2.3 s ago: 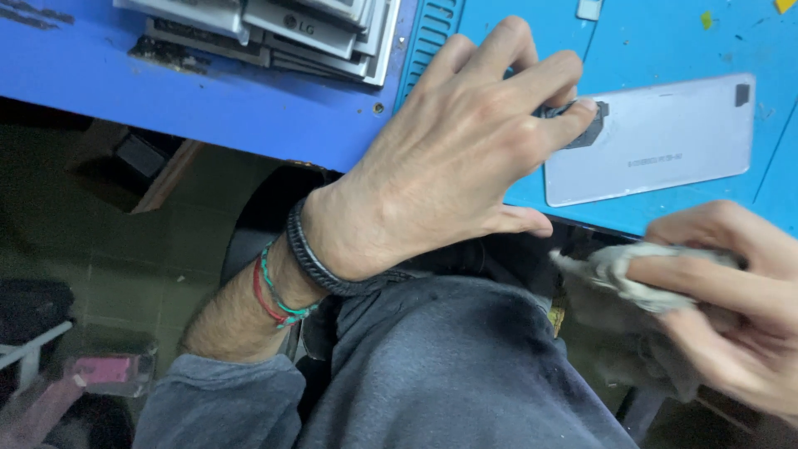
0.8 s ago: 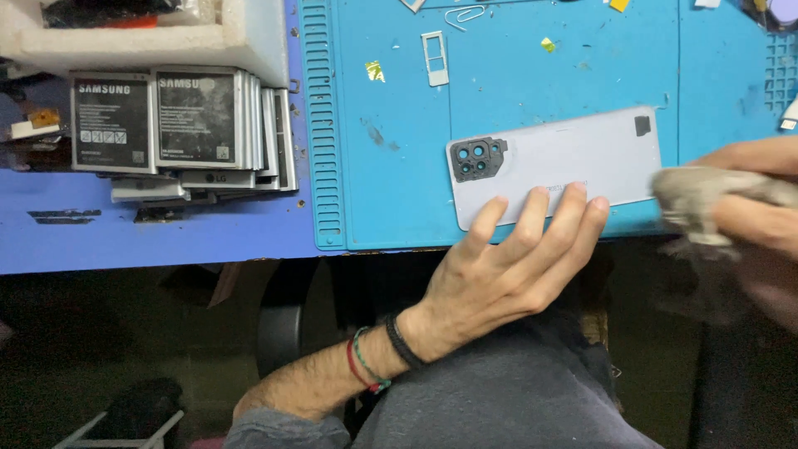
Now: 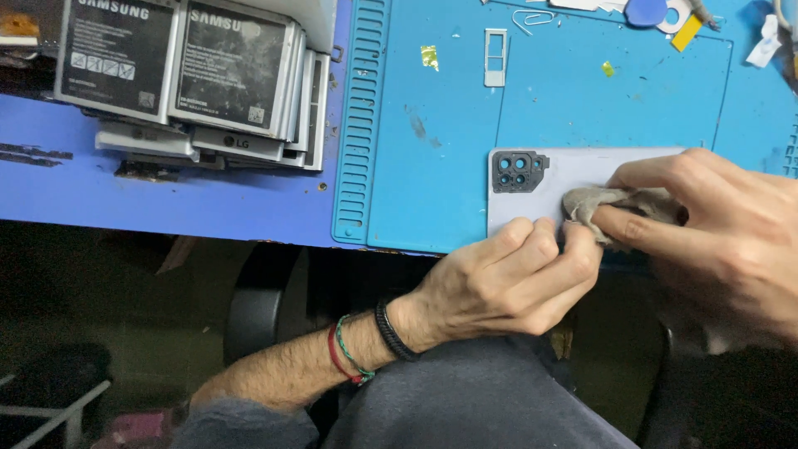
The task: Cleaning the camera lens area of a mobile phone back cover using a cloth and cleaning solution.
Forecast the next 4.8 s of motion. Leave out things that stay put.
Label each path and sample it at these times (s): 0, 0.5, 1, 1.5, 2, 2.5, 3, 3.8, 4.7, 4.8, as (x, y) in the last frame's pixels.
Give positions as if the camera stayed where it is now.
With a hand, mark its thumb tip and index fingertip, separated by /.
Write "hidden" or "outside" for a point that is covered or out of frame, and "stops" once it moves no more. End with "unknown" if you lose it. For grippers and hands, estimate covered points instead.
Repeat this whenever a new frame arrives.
lavender phone back cover: (586, 185) (572, 183) (582, 189) (578, 179) (575, 188) (578, 194) (582, 188) (576, 188) (576, 183) (538, 207)
grey cleaning cloth: (630, 210) (611, 206) (617, 219) (582, 210) (591, 221) (602, 230) (595, 216) (592, 214) (603, 214) (593, 172)
left hand: (585, 265)/(582, 244) (573, 263)/(572, 242) (575, 267)/(573, 249) (562, 268)/(552, 272) (560, 272)/(545, 277) stops
right hand: (670, 243)/(599, 213) (640, 204)/(577, 211) (642, 233)/(587, 220) (591, 243)/(560, 210) (608, 235)/(566, 216) (631, 261)/(570, 221) (620, 261)/(573, 216) (623, 251)/(567, 218) (619, 237)/(575, 211) (604, 222)/(576, 188)

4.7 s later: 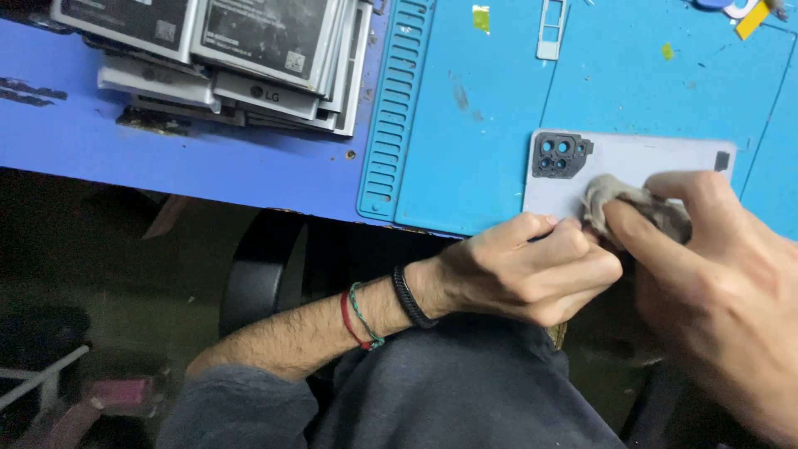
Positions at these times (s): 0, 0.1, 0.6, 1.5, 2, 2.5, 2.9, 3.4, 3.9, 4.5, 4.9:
lavender phone back cover: (627, 170) (581, 193) (576, 190) (580, 191) (603, 191) (606, 193) (589, 184) (580, 181) (627, 157) (587, 183) (613, 156)
grey cleaning cloth: (638, 206) (633, 160) (631, 173) (634, 166) (652, 156) (652, 160) (660, 173) (639, 184) (643, 190) (654, 172) (634, 186)
left hand: (609, 267)/(579, 268) (606, 262)/(576, 270) (609, 261)/(577, 269) (610, 252)/(599, 241) (616, 246)/(620, 226) (613, 237)/(617, 227) (615, 243)/(617, 227) (611, 255)/(583, 264) (610, 259)/(583, 268) (608, 232)/(583, 255) (609, 254)/(587, 258)
right hand: (652, 230)/(609, 200) (637, 214)/(612, 176) (640, 201)/(615, 182) (654, 181)/(614, 177) (683, 173)/(626, 165) (679, 180)/(627, 168) (677, 181)/(626, 174) (647, 217)/(612, 184) (662, 213)/(615, 187) (661, 176)/(619, 170) (649, 198)/(611, 197)

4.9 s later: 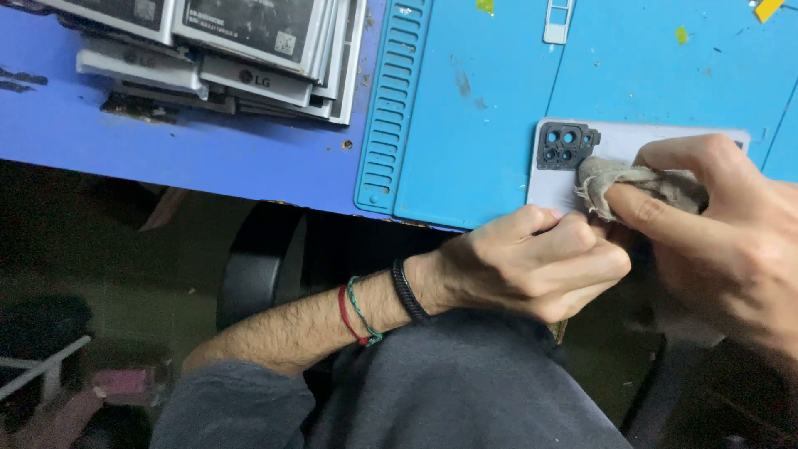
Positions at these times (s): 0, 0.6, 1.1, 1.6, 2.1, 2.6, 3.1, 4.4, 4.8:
lavender phone back cover: (623, 155) (609, 169) (605, 166) (603, 173) (617, 156) (639, 168) (675, 164) (763, 250) (763, 250)
grey cleaning cloth: (642, 185) (627, 196) (628, 191) (626, 206) (635, 186) (670, 221) (656, 205) (680, 415) (732, 434)
left hand: (617, 257)/(594, 259) (618, 262)/(582, 271) (620, 262)/(592, 263) (621, 262)/(578, 273) (609, 258)/(601, 251) (621, 239)/(606, 248) (620, 247)/(626, 247) (694, 447)/(725, 376) outside/(688, 425)
right hand: (657, 197)/(618, 196) (661, 215)/(603, 198) (655, 208)/(602, 202) (655, 232)/(602, 209) (650, 206)/(614, 200) (668, 218)/(640, 201) (659, 231)/(624, 220) (685, 394)/(633, 398) (756, 421)/(717, 389)

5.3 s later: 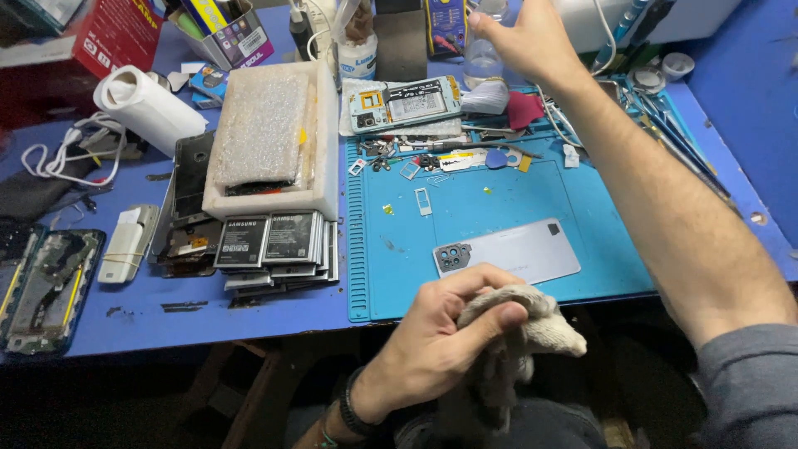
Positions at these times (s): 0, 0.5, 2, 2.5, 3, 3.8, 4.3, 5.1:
grey cleaning cloth: (514, 339) (439, 294) (451, 293) (447, 286) (429, 274) (527, 268) (571, 332) (561, 344)
clear plastic spray bottle: (486, 47) hidden (594, 261) (515, 148) (463, 75) hidden hidden hidden
left hand: (521, 310)/(529, 302) (437, 260)/(448, 213) (434, 283)/(455, 211) (431, 288)/(446, 212) (375, 249)/(422, 205) (500, 318)/(473, 217) (568, 367)/(501, 349) (547, 320)/(557, 323)

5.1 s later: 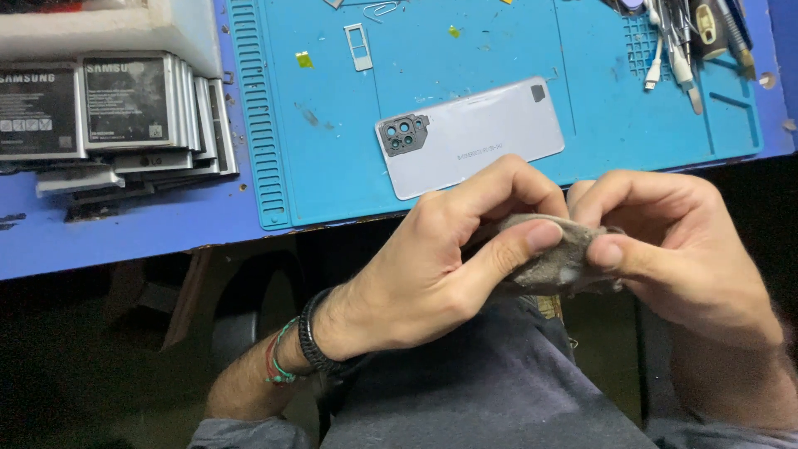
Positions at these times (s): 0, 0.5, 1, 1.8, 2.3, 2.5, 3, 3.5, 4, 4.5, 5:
lavender phone back cover: (470, 138) (470, 138) (458, 127) (438, 114) (427, 125) (426, 125) (427, 123) (416, 136) (420, 148) (423, 148) (440, 132)
grey cleaning cloth: (555, 256) (626, 247) (623, 145) (593, 149) (578, 160) (571, 162) (577, 157) (500, 122) (466, 128) (463, 125) (536, 112)
left hand: (550, 229)/(557, 230) (549, 211)/(563, 256) (521, 165)/(542, 133) (512, 154)/(518, 136) (504, 157)/(509, 148) (504, 158)/(508, 155) (507, 162)/(508, 151) (499, 168)/(508, 140) (497, 178)/(509, 160) (497, 177)/(513, 151) (518, 177)/(522, 146)
right hand: (592, 246)/(583, 242) (675, 267)/(611, 208) (631, 90)/(574, 88) (557, 79)/(506, 99) (507, 91)/(468, 112) (495, 97)/(463, 112) (523, 87)/(485, 102) (514, 129)/(456, 128) (488, 147)/(449, 117) (483, 146)/(443, 117) (555, 119)/(492, 109)

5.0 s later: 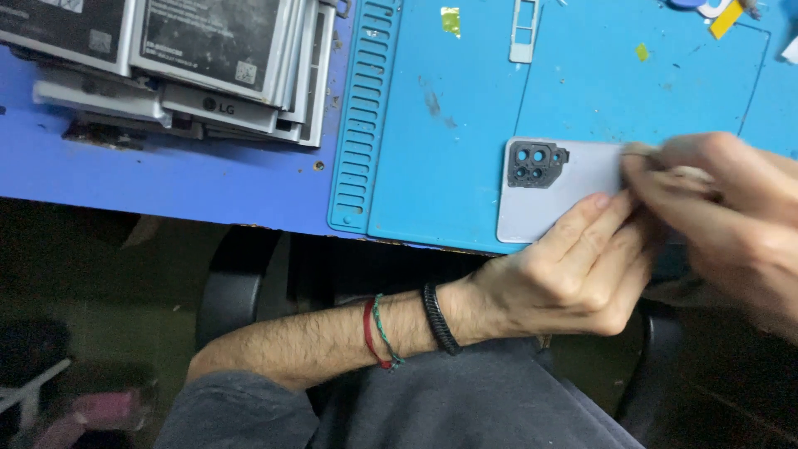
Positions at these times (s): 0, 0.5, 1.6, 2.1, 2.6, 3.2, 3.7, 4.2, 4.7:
lavender phone back cover: (592, 185) (578, 192) (586, 181) (585, 181) (552, 202) (541, 207) (605, 179) (577, 186) (556, 193)
grey cleaning cloth: (680, 181) (696, 179) (700, 260) (687, 246) (672, 260) (664, 267) (712, 257) (704, 264) (688, 264)
left hand: (649, 263)/(661, 223) (645, 257)/(668, 211) (644, 259)/(660, 216) (643, 254)/(663, 208) (633, 247)/(630, 256) (628, 245)/(627, 256) (655, 267)/(676, 231) (643, 256)/(646, 238) (634, 255)/(659, 218)
right hand: (694, 196)/(628, 157) (661, 164)/(597, 167) (588, 137)/(575, 129) (574, 130)/(566, 128) (542, 113)/(537, 121) (532, 117)/(523, 117) (642, 139)/(640, 125) (588, 120)/(585, 118) (579, 114)/(575, 121)

